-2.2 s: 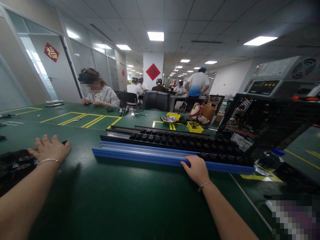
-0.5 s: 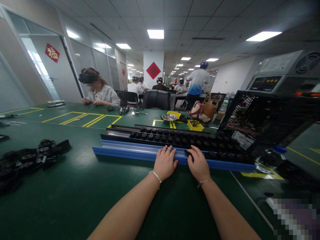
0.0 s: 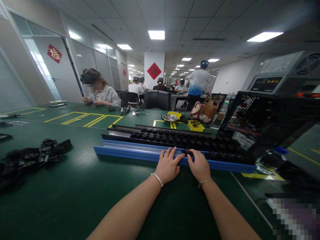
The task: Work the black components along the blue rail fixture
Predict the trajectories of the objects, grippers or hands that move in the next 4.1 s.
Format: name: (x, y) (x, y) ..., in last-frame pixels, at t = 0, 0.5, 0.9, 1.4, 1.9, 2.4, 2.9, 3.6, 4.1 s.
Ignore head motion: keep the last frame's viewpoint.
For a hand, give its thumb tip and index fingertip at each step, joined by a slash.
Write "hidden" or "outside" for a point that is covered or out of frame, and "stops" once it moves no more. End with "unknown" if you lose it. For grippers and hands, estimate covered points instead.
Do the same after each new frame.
black plastic component: (186, 152) (178, 151) (177, 151) (173, 151) (172, 149) (170, 149) (166, 148) (164, 148) (162, 148)
left hand: (179, 167)/(183, 155) (179, 166)/(183, 152) (179, 165)/(181, 153) (175, 164)/(177, 153) (174, 164)/(177, 152) (172, 162)/(176, 151) (169, 162)/(171, 151) (167, 161)/(170, 149) (164, 161)/(167, 149)
right hand: (189, 155)/(188, 151) (185, 159)/(181, 149) (184, 159)/(181, 153) (184, 159)/(181, 156) stops

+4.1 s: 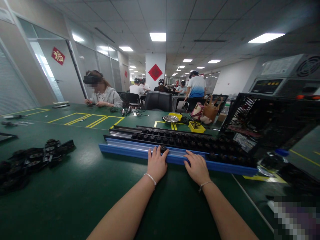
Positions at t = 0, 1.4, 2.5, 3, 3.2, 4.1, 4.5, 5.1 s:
black plastic component: (163, 149) (157, 148) (152, 147) (150, 147) (150, 148) (147, 147) (144, 146) (141, 145)
left hand: (165, 162)/(168, 150) (161, 161)/(162, 148) (157, 160)/(156, 148) (155, 160)/(154, 147) (157, 160)/(153, 147) (158, 153)/(151, 148) (156, 152)/(149, 147) (151, 150)/(146, 147)

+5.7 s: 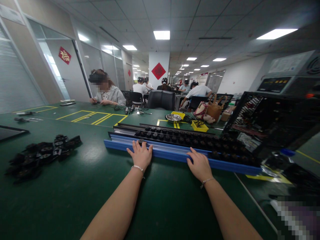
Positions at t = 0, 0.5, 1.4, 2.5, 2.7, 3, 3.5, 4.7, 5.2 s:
black plastic component: (141, 142) (138, 142) (136, 142) (129, 140) (127, 140) (124, 139) (118, 138) (111, 137) (110, 137)
left hand: (150, 146)/(145, 143) (147, 145)/(142, 143) (146, 145)/(141, 143) (137, 144)/(133, 141) (135, 143)/(130, 141) (131, 143)/(127, 141) (126, 141)/(123, 140) (119, 139)/(114, 138) (117, 138)/(114, 138)

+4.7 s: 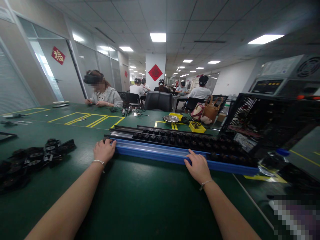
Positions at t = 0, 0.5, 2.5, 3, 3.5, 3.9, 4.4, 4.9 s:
black plastic component: (107, 141) (106, 140) (93, 141) (62, 147) (71, 151) stops
black plastic component: (213, 157) (213, 157) (213, 157) (213, 157) (213, 157) (211, 156) (209, 156) (203, 157)
left hand: (115, 142)/(111, 141) (113, 141)/(110, 141) (100, 142)/(101, 143) (65, 145)/(61, 145) unknown
right hand: (186, 160)/(186, 159) (186, 160)/(186, 159) (186, 160)/(186, 159) (186, 160)/(186, 159) (187, 160)/(186, 157) (202, 157)/(203, 152) (203, 157)/(203, 152) (199, 157)/(199, 151)

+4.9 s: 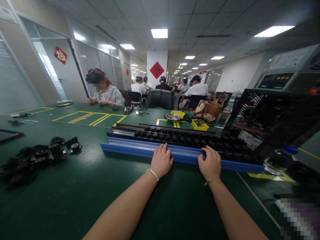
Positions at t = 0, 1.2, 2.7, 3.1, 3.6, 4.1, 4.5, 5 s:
black plastic component: (206, 155) (207, 153) (198, 152) (196, 152) (193, 152) (192, 152) (190, 152) (189, 152)
right hand: (202, 155)/(202, 149) (205, 154)/(207, 148) (197, 155)/(198, 149) (196, 155)/(196, 149) (194, 154)/(193, 149) (192, 155)/(194, 149) (190, 155)/(192, 148) (188, 156)/(190, 148)

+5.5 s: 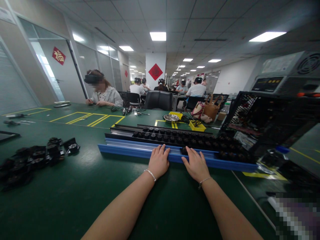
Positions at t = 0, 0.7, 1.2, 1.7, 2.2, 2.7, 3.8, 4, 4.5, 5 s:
black plastic component: (184, 151) (183, 151) (183, 151) (182, 151) (181, 151) (180, 151) (178, 150) stops
right hand: (183, 157)/(186, 148) (182, 157)/(186, 147) (183, 158)/(187, 148) (183, 158)/(185, 150) (182, 158)/(184, 150) (181, 158)/(184, 150) (179, 159)/(181, 150) stops

